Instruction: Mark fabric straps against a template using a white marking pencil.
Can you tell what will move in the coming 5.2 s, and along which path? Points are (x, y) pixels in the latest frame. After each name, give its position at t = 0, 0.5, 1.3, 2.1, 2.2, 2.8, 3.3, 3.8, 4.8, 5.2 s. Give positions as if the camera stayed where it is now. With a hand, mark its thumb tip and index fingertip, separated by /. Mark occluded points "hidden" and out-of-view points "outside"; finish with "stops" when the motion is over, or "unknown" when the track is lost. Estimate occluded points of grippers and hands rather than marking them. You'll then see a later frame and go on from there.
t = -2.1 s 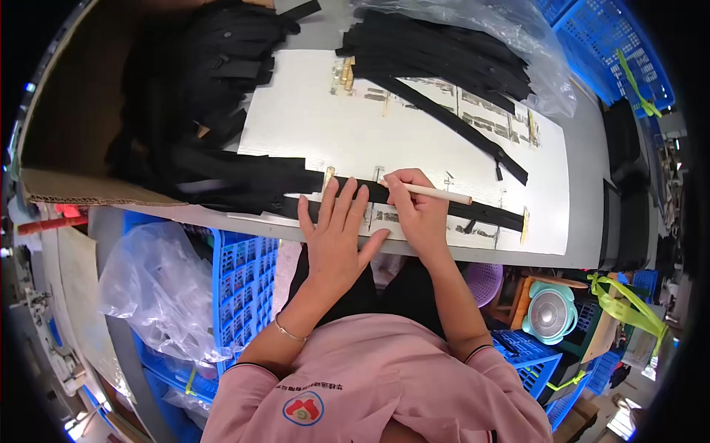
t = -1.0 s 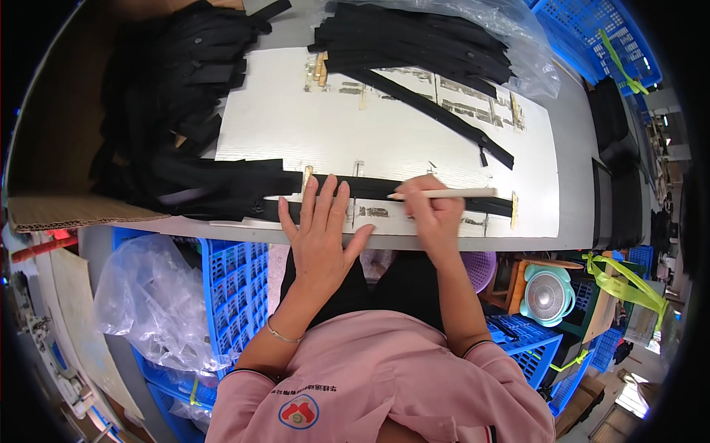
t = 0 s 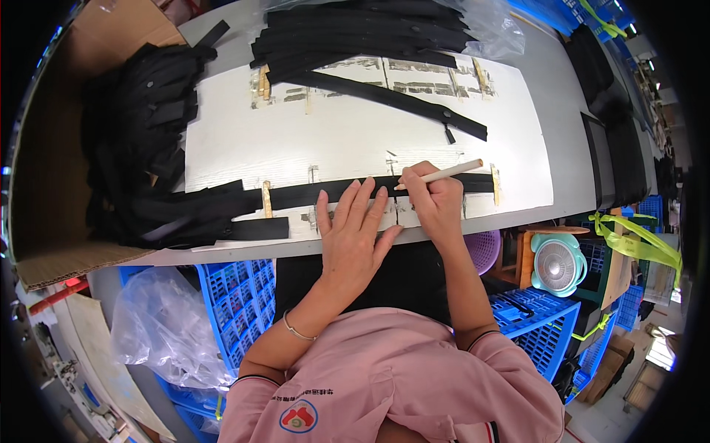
white marking pencil: (439, 175) (457, 183) (487, 170) (507, 179) (509, 180) (508, 177) (485, 215) (460, 219) (497, 216) (488, 230)
black zipper strap: (383, 186) (383, 186) (383, 186) (383, 186) (380, 177) (380, 142) stops
black zipper strap: hidden hidden hidden (230, 231) (230, 231) (213, 236) (295, 205) (338, 188) (381, 181) (375, 185)
left hand: (395, 230)/(382, 193) (392, 229)/(382, 193) (447, 187)/(448, 179) (429, 215)/(428, 189) (420, 208)/(418, 181) (270, 249)/(276, 221) (392, 182)/(393, 167) (422, 190)/(424, 183) (344, 221)/(318, 186) (330, 223)/(311, 187)
right hand: (409, 171)/(404, 180) (417, 182)/(413, 189) (466, 163)/(459, 172) (481, 174)/(474, 185) (480, 173)/(472, 183) (484, 168)/(476, 173) (466, 176)/(464, 164) (458, 193)/(460, 171) (495, 196)/(497, 180) (485, 189)/(489, 171)

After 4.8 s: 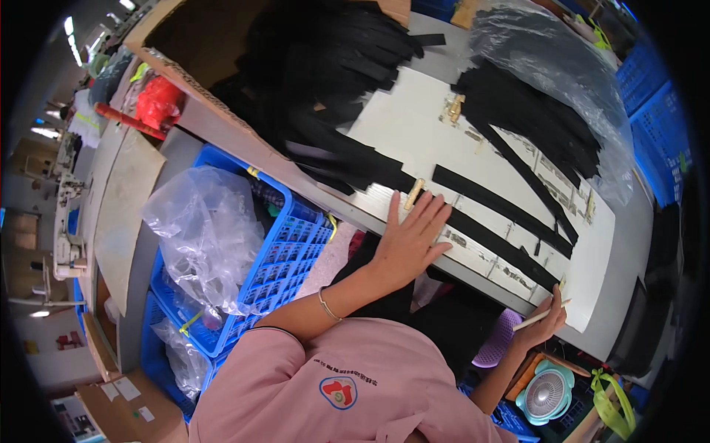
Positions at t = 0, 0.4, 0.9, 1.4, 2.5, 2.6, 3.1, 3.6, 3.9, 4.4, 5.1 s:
white marking pencil: (540, 316) (537, 317) (490, 224) (489, 225) (533, 257) (531, 257) (527, 256) (572, 287) (564, 280) (559, 279) (569, 291)
right hand: (547, 300)/(557, 288) (552, 285)/(560, 274) (466, 207)/(458, 208) (466, 208)/(460, 210) (519, 238)/(507, 240) (517, 236)/(506, 240) (510, 241)/(500, 249) (559, 268)/(548, 267) (555, 265)/(543, 266) (550, 263)/(540, 268) (558, 276)/(545, 280)

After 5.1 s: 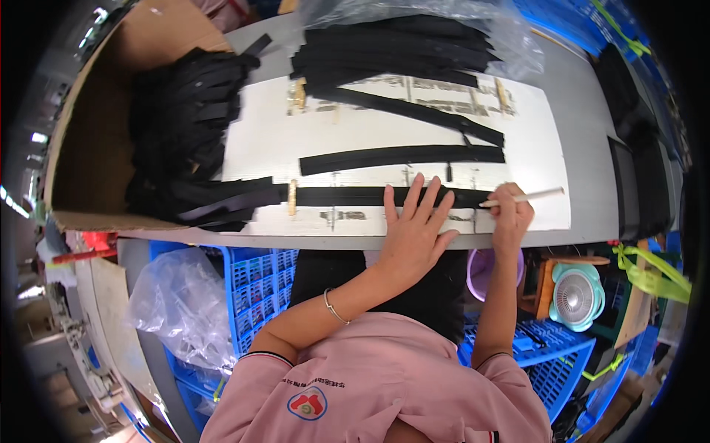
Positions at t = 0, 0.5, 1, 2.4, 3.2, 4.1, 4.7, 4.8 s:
white marking pencil: (524, 197) (526, 196) (525, 192) (514, 203) (510, 203) (479, 197) (448, 189) (449, 190)
black zipper strap: (399, 196) (392, 141) stops
black zipper strap: (227, 202) (227, 202) (238, 192) (398, 200) stops
left hand: (452, 232)/(451, 195) (401, 179)/(402, 145) (299, 189)/(301, 178) (429, 236)/(434, 200) unknown
right hand: (502, 188)/(490, 200) (509, 183)/(498, 190) (508, 177)/(496, 185) (491, 191)/(483, 190) (487, 196)/(477, 204) (452, 184)/(438, 194) (420, 180)/(414, 188) (420, 184)/(413, 195)

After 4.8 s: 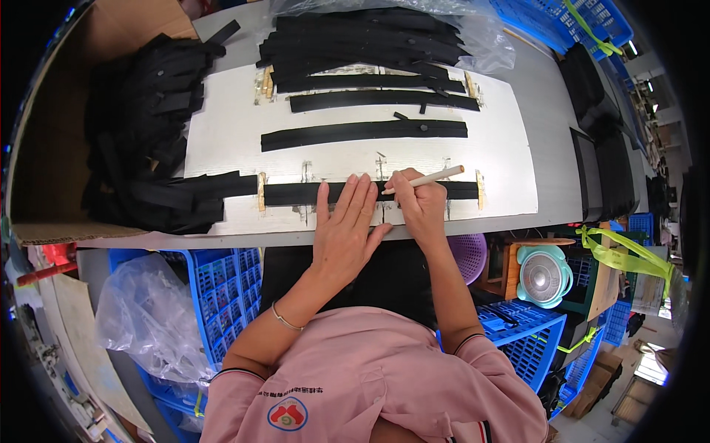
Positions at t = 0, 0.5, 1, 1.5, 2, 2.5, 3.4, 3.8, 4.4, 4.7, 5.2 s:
white marking pencil: (425, 179) (426, 178) (427, 178) (431, 178) (432, 177) (348, 169) (343, 173) (372, 181) (427, 169) (423, 177) (380, 228)
black zipper strap: (372, 192) (372, 192) (372, 192) (372, 192) (372, 192) (372, 192) (372, 192) (372, 192) (384, 132) (375, 132) (381, 134)
black zipper strap: hidden hidden hidden hidden hidden hidden hidden hidden (215, 181) (220, 195) (284, 194)
right hand: (396, 174)/(388, 185) (397, 177)/(389, 191) (398, 174)/(389, 186) (401, 174)/(392, 184) (404, 172)/(393, 183) (316, 170)/(316, 179) (313, 183)/(317, 192) (353, 179)/(349, 178) (415, 158)/(413, 134) (415, 161)/(410, 139) (369, 213)/(381, 190)

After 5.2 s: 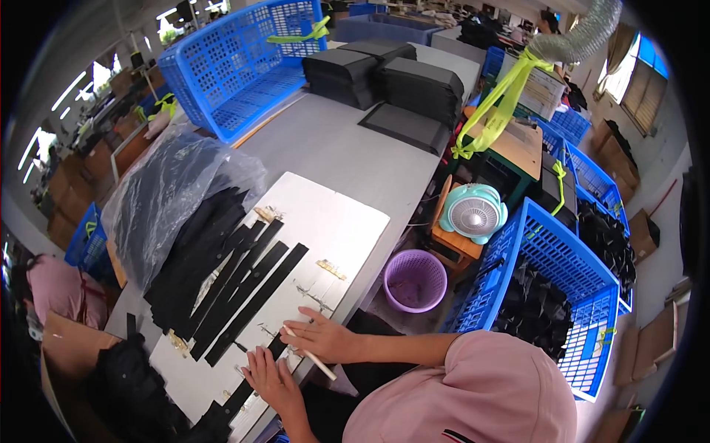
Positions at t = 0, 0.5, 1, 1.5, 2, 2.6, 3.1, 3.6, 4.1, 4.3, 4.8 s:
white marking pencil: (311, 353) (349, 294) (356, 286) (356, 286) (330, 263) (330, 263) (330, 259) (311, 279) (287, 303) stops
black zipper strap: (246, 388) (280, 336) stops
left hand: (280, 362)/(266, 349) (286, 371)/(263, 357) (290, 367)/(257, 356) (328, 335)/(301, 317) unknown
right hand: (297, 352)/(283, 336) (336, 290)/(322, 274) (341, 279)/(325, 269) (335, 278)/(321, 269) (310, 277)/(311, 280) (311, 277)/(318, 287) (314, 275)/(323, 288) (289, 293)/(297, 306) (270, 317)/(279, 325) (268, 319)/(279, 324) (274, 325)/(287, 328)

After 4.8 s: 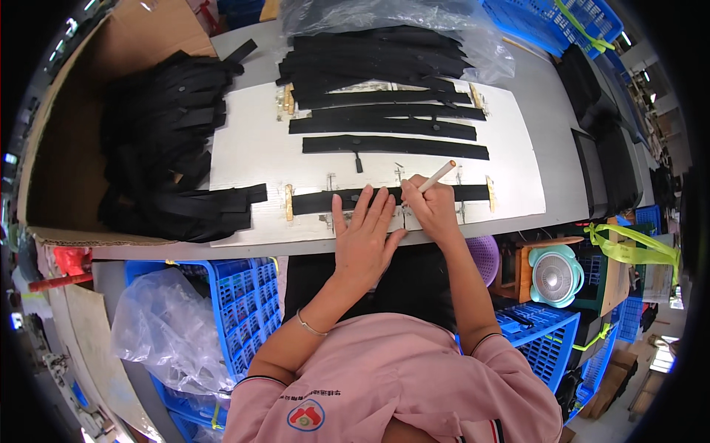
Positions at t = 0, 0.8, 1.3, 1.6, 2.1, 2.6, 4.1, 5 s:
white marking pencil: (430, 182) (425, 174) (440, 175) (447, 176) (389, 175) (371, 176) (420, 194) (417, 198)
black zipper strap: (392, 196) (392, 196) (392, 196) (392, 196) (392, 196) (392, 196) (392, 148) (390, 151)
black zipper strap: hidden hidden hidden hidden hidden hidden (194, 211) (249, 201)
left hand: (400, 232)/(390, 200) (325, 205)/(328, 177) (349, 228)/(338, 196) (346, 231)/(329, 199) (345, 230)/(329, 199) unknown
right hand: (405, 183)/(407, 196) (406, 173)/(399, 191) (416, 175)/(407, 189) (420, 173)/(411, 189) (354, 175)/(353, 184) (339, 180)/(341, 186) (407, 173)/(403, 156) (404, 177)/(400, 159)

